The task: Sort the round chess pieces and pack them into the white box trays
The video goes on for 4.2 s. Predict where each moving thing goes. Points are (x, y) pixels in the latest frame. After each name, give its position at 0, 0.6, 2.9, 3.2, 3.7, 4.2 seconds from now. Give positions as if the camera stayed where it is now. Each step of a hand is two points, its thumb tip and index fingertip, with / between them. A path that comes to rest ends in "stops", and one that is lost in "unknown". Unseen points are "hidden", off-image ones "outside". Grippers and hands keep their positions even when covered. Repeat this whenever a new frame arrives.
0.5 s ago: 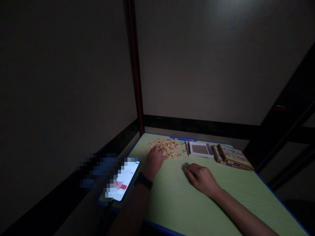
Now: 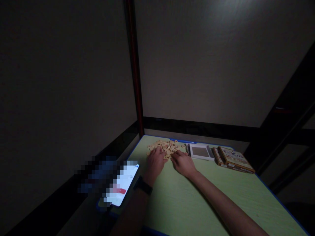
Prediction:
right hand: (172, 158)/(171, 159) (175, 157)/(173, 157) (156, 170)/(157, 167) (157, 171)/(157, 169) (162, 165)/(159, 167) (161, 167)/(160, 168)

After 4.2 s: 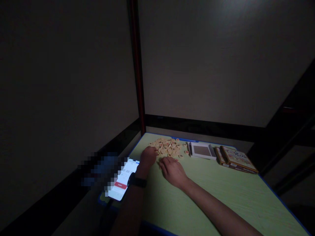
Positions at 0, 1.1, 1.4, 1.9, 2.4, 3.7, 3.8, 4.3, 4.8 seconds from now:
left hand: (154, 152)/(156, 152) (167, 159)/(166, 158) (166, 157)/(167, 156) (168, 158)/(171, 158) (168, 158)/(171, 158) (177, 162)/(179, 163) (176, 161)/(178, 164) (174, 159)/(175, 162) (173, 160)/(175, 164)
right hand: (162, 164)/(161, 165) (174, 156)/(171, 157) (175, 156)/(172, 156) (176, 156)/(172, 152) (177, 157)/(172, 156) (179, 154)/(177, 155) (179, 154)/(177, 155) (179, 152)/(177, 153) (178, 154)/(175, 152)

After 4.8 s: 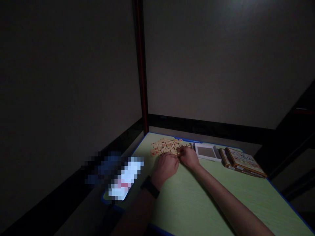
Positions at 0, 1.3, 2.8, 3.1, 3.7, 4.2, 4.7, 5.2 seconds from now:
left hand: (177, 160)/(178, 165) (167, 152)/(167, 149) (164, 153)/(166, 154) (162, 150)/(165, 149) (163, 146)/(165, 147) (161, 153)/(165, 152) (157, 150)/(161, 145) (155, 152)/(156, 153)
right hand: (181, 155)/(178, 153) (184, 151)/(178, 152) (186, 149)/(182, 151) (177, 150)/(171, 148) (176, 149)/(171, 146) (186, 150)/(184, 151) (183, 150)/(180, 153) (172, 154)/(167, 153)

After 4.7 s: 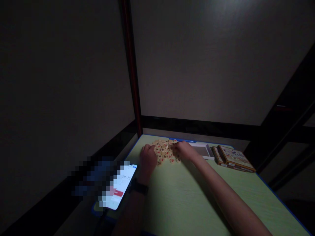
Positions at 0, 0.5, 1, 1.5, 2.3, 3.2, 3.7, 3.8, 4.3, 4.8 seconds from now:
left hand: (151, 152)/(155, 147) (149, 155)/(151, 155) (150, 154)/(152, 153) (143, 153)/(146, 153) (155, 156)/(157, 154) (158, 157)/(161, 156) (161, 158)/(165, 157) (162, 158)/(166, 156) (167, 160)/(171, 157) (166, 159)/(169, 156)
right hand: (177, 151)/(175, 153) (166, 156)/(161, 155) (164, 153)/(162, 155) (164, 154)/(161, 153) (165, 154)/(162, 154) (168, 153)/(163, 155) (177, 147)/(175, 147) (175, 148)/(173, 148) (173, 149)/(171, 149) (171, 149)/(169, 148)

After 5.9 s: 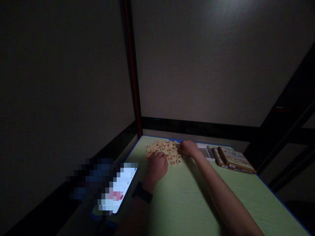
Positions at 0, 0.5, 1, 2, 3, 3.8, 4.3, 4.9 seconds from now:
left hand: (166, 160)/(168, 159) (167, 161)/(170, 157) (167, 161)/(171, 159) (166, 161)/(170, 158) (152, 154)/(154, 148) (154, 153)/(156, 149) (144, 153)/(146, 153) (139, 156)/(141, 156)
right hand: (182, 149)/(181, 149) (175, 150)/(175, 150) (177, 151)/(173, 151) (172, 154)/(170, 156) (173, 152)/(170, 152) (164, 151)/(161, 150) stops

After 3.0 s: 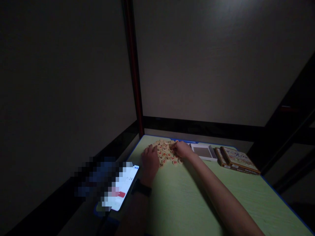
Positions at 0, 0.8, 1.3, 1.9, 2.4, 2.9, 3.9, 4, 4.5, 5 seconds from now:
left hand: (154, 154)/(156, 147) (156, 152)/(158, 148) (146, 153)/(148, 152) (141, 155)/(143, 156) (144, 155)/(145, 156) (147, 155)/(148, 155) (149, 151)/(152, 150) (149, 151)/(153, 151) (148, 154)/(151, 153) (148, 153)/(151, 155)
right hand: (175, 152)/(172, 152) (165, 151)/(162, 149) (166, 151)/(162, 150) (167, 151)/(164, 151) (168, 151)/(165, 148) (169, 151)/(165, 147) (169, 151)/(166, 152) (169, 152)/(166, 153) (169, 152)/(167, 153) (163, 150)/(163, 150)

